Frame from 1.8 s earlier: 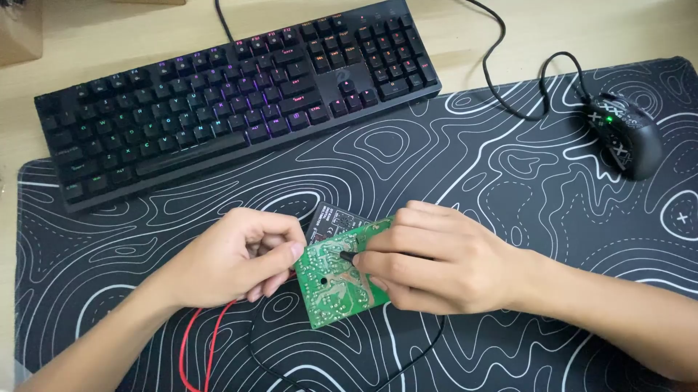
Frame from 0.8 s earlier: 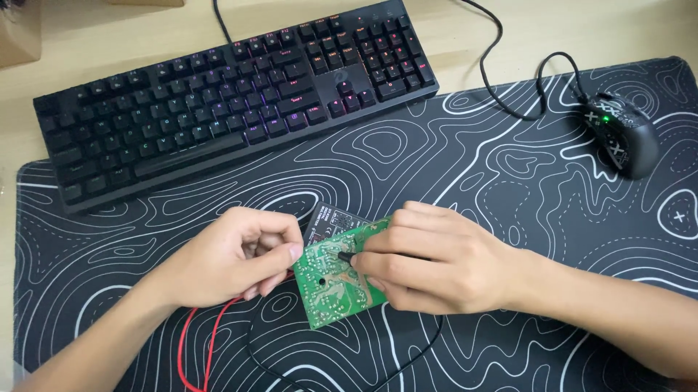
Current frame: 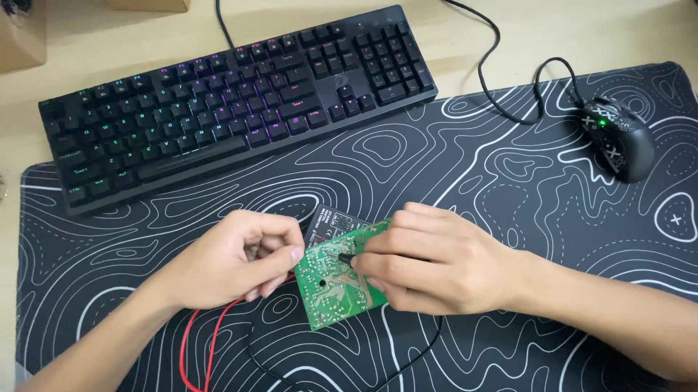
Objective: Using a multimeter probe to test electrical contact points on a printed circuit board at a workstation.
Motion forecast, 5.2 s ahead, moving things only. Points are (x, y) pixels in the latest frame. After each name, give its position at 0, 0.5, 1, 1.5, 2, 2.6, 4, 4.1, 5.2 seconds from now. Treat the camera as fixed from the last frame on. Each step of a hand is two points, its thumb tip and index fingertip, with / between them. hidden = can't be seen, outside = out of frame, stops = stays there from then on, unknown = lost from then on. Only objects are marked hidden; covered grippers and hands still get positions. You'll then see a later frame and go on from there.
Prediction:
black multimeter probe: (349, 259) (355, 259) (395, 275) (396, 276) (401, 278) (409, 281) (409, 276) (409, 277) (406, 281)
right hand: (373, 274)/(358, 266) (377, 265)/(364, 265) (378, 268)/(365, 263) (377, 270)/(369, 265) (381, 271)/(373, 268) (390, 271)/(379, 273) (389, 260)/(379, 264) (390, 260)/(380, 264) (387, 270)/(378, 269)

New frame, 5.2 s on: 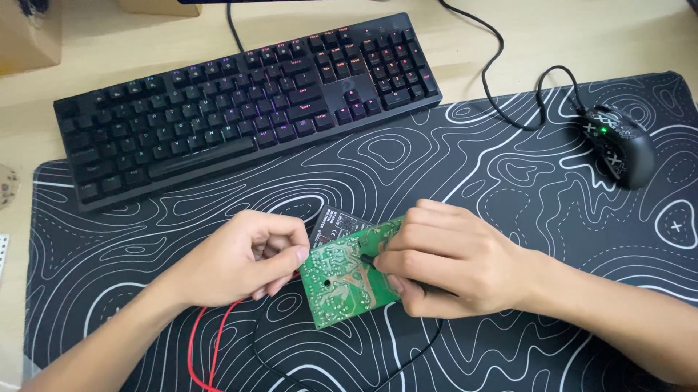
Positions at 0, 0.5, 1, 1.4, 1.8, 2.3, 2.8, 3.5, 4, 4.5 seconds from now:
black multimeter probe: (410, 280) (455, 226) (436, 190) (431, 186) (429, 189) (433, 191) stops
right hand: (392, 268)/(383, 268) (428, 247)/(425, 240) (416, 198)/(414, 204) (410, 195)/(398, 197) (408, 198)/(398, 208) (408, 200)/(400, 208) (407, 205)/(399, 211) stops

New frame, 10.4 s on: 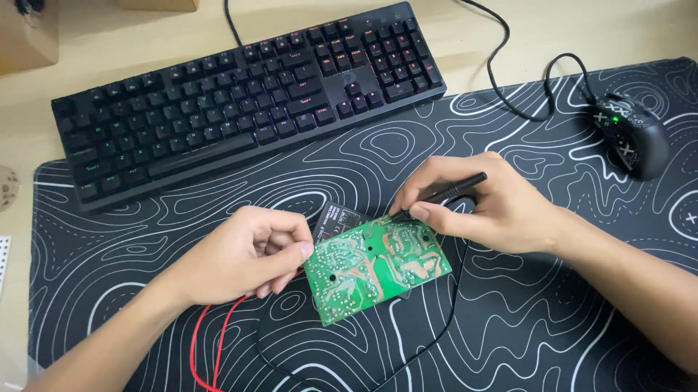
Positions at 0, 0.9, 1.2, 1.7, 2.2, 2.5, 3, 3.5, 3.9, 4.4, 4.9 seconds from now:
black multimeter probe: (440, 196) (440, 198) (439, 198) (439, 200) (439, 199) (442, 199) (440, 197) (441, 197) (441, 199) (443, 197) (451, 180)
right hand: (412, 212)/(402, 208) (412, 214)/(401, 210) (412, 213)/(401, 209) (412, 214)/(401, 208) (416, 212)/(405, 206) (415, 214)/(405, 209) (417, 213)/(408, 208) (418, 212)/(410, 209) (417, 215)/(405, 208) (419, 214)/(404, 209) (428, 197)/(418, 193)

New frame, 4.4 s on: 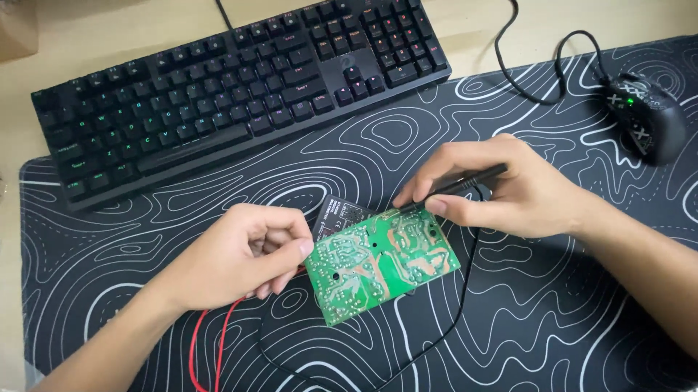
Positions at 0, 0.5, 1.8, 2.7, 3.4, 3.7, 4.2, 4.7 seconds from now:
black multimeter probe: (453, 189) (460, 170) (460, 169) (458, 174) (466, 208) (472, 214) stops
left hand: (312, 248)/(297, 274) (309, 244)/(299, 272) (292, 236)/(310, 248) (303, 251)/(303, 279) (306, 248)/(300, 276) (305, 248)/(301, 274) (307, 251)/(301, 275) (307, 251)/(297, 279)
right hand: (428, 208)/(411, 202) (436, 189)/(425, 185) (435, 189)/(425, 186) (433, 193)/(423, 187) (439, 229)/(428, 219) (442, 231)/(435, 228) (440, 233)/(429, 225) (438, 234)/(426, 228)

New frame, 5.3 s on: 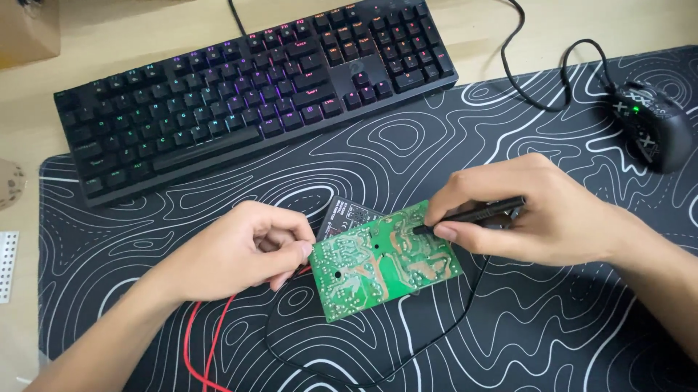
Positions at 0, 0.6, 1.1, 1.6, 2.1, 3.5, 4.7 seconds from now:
black multimeter probe: (470, 216) (465, 207) (475, 197) (462, 212) (463, 202) (471, 169) (469, 172)
left hand: (314, 250)/(304, 277) (305, 235)/(300, 257) (307, 237)/(298, 261) stops
right hand: (444, 236)/(430, 226) (436, 227)/(425, 214) (445, 218)/(434, 206) (439, 225)/(422, 220) (439, 213)/(421, 211) (446, 176)/(439, 181) (445, 182)/(436, 182)

